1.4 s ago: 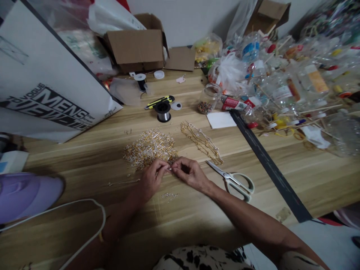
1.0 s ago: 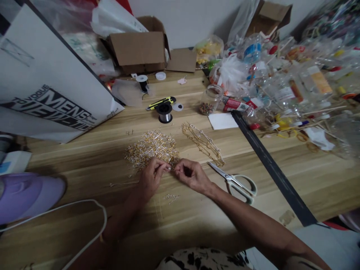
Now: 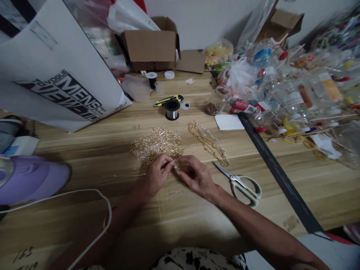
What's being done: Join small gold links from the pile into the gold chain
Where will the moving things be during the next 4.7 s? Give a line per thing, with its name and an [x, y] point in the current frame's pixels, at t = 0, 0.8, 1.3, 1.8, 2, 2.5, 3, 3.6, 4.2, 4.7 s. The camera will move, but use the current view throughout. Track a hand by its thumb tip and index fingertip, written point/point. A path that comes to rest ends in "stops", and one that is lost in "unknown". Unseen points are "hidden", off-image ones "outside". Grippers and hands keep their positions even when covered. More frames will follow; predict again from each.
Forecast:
left hand: [173, 162]/[172, 165] [173, 162]/[171, 166] [172, 160]/[170, 164] [171, 160]/[170, 164] [173, 159]/[171, 162] [177, 165]/[174, 162] [177, 170]/[174, 164] [177, 168]/[174, 158] [181, 172]/[177, 161] [181, 172]/[178, 164]
right hand: [179, 172]/[178, 163] [179, 173]/[178, 178] [178, 174]/[178, 180] [179, 174]/[178, 180] [180, 172]/[179, 177] [181, 169]/[180, 171] [181, 166]/[181, 169] [179, 167]/[178, 166] [180, 167]/[179, 167] [181, 165]/[181, 169]

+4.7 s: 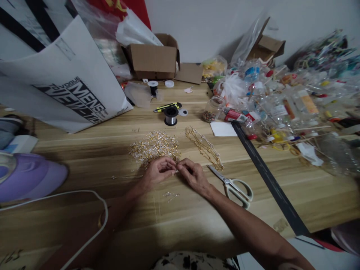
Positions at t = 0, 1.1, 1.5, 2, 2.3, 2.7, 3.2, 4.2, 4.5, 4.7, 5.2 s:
left hand: [178, 173]/[175, 166] [178, 175]/[176, 176] [179, 175]/[177, 176] [178, 174]/[176, 176] [177, 171]/[175, 171] [178, 172]/[176, 170] [176, 172]/[174, 172] [177, 174]/[176, 173] [178, 172]/[175, 175] stops

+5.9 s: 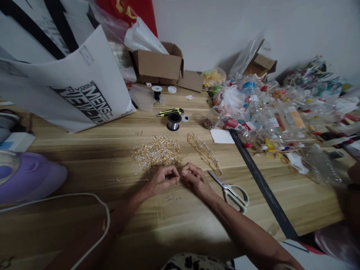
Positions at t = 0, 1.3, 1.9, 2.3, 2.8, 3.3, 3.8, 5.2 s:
white-handled scissors: [228, 191] [228, 191] [229, 189] [226, 189] [226, 202] [209, 197] [199, 197] [193, 191]
right hand: [183, 172]/[185, 178] [183, 170]/[184, 175] [230, 190]/[225, 179] [235, 199]/[227, 185] [234, 215]/[222, 195] [208, 215]/[204, 187] [194, 214]/[194, 184] [192, 200]/[187, 181]

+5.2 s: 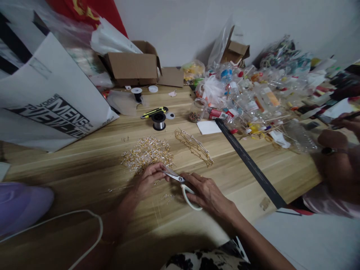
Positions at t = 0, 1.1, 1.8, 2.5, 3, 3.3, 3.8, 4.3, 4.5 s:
white-handled scissors: [185, 185] [184, 187] [201, 184] [208, 184] [219, 180] stops
left hand: [168, 174]/[168, 174] [169, 174]/[169, 175] [171, 174]/[168, 176] [171, 174]/[171, 172] [169, 170]/[169, 167] [166, 167]/[167, 166] [170, 171]/[170, 169] [169, 170]/[167, 164] [168, 169]/[167, 165]
right hand: [185, 194]/[178, 178] [184, 194]/[178, 179] [204, 189]/[197, 178] [218, 188]/[208, 178] [168, 172]/[168, 167] [165, 172]/[164, 165] [168, 174]/[170, 171] [169, 171]/[171, 170] [170, 171]/[172, 169]

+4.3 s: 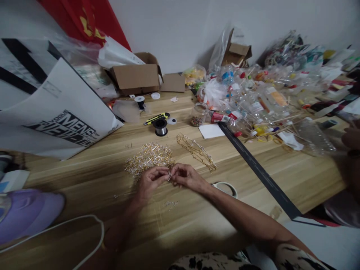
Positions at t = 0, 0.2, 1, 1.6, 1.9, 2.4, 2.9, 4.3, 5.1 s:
small gold link piece: [170, 177] [169, 177] [168, 175] [168, 177] [170, 177] [166, 177] [165, 178] [165, 189] [171, 188]
left hand: [170, 177]/[168, 171] [168, 175]/[168, 172] [165, 172]/[166, 169] [167, 175]/[166, 172] [172, 179]/[170, 174] [159, 167]/[161, 166] [156, 167]/[159, 168] [153, 191]/[153, 196] [165, 190]/[166, 193]
right hand: [169, 179]/[172, 177] [170, 178]/[172, 176] [168, 179]/[168, 178] [167, 186]/[171, 181] [167, 183]/[171, 178] [171, 178]/[170, 178] [180, 180]/[174, 179] [179, 185]/[175, 190] [177, 186]/[171, 186]

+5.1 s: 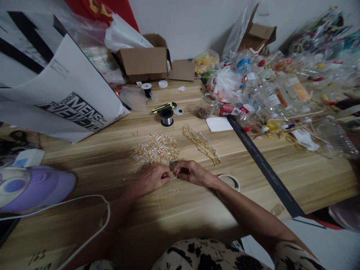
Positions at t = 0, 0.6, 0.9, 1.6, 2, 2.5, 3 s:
left hand: [168, 178]/[169, 181] [172, 178]/[171, 182] [171, 178]/[171, 183] [166, 179]/[165, 183] [165, 179]/[165, 183] [165, 179]/[165, 183] [175, 179]/[175, 181]
right hand: [179, 176]/[174, 175] [180, 176]/[175, 176] [183, 175]/[181, 178] stops

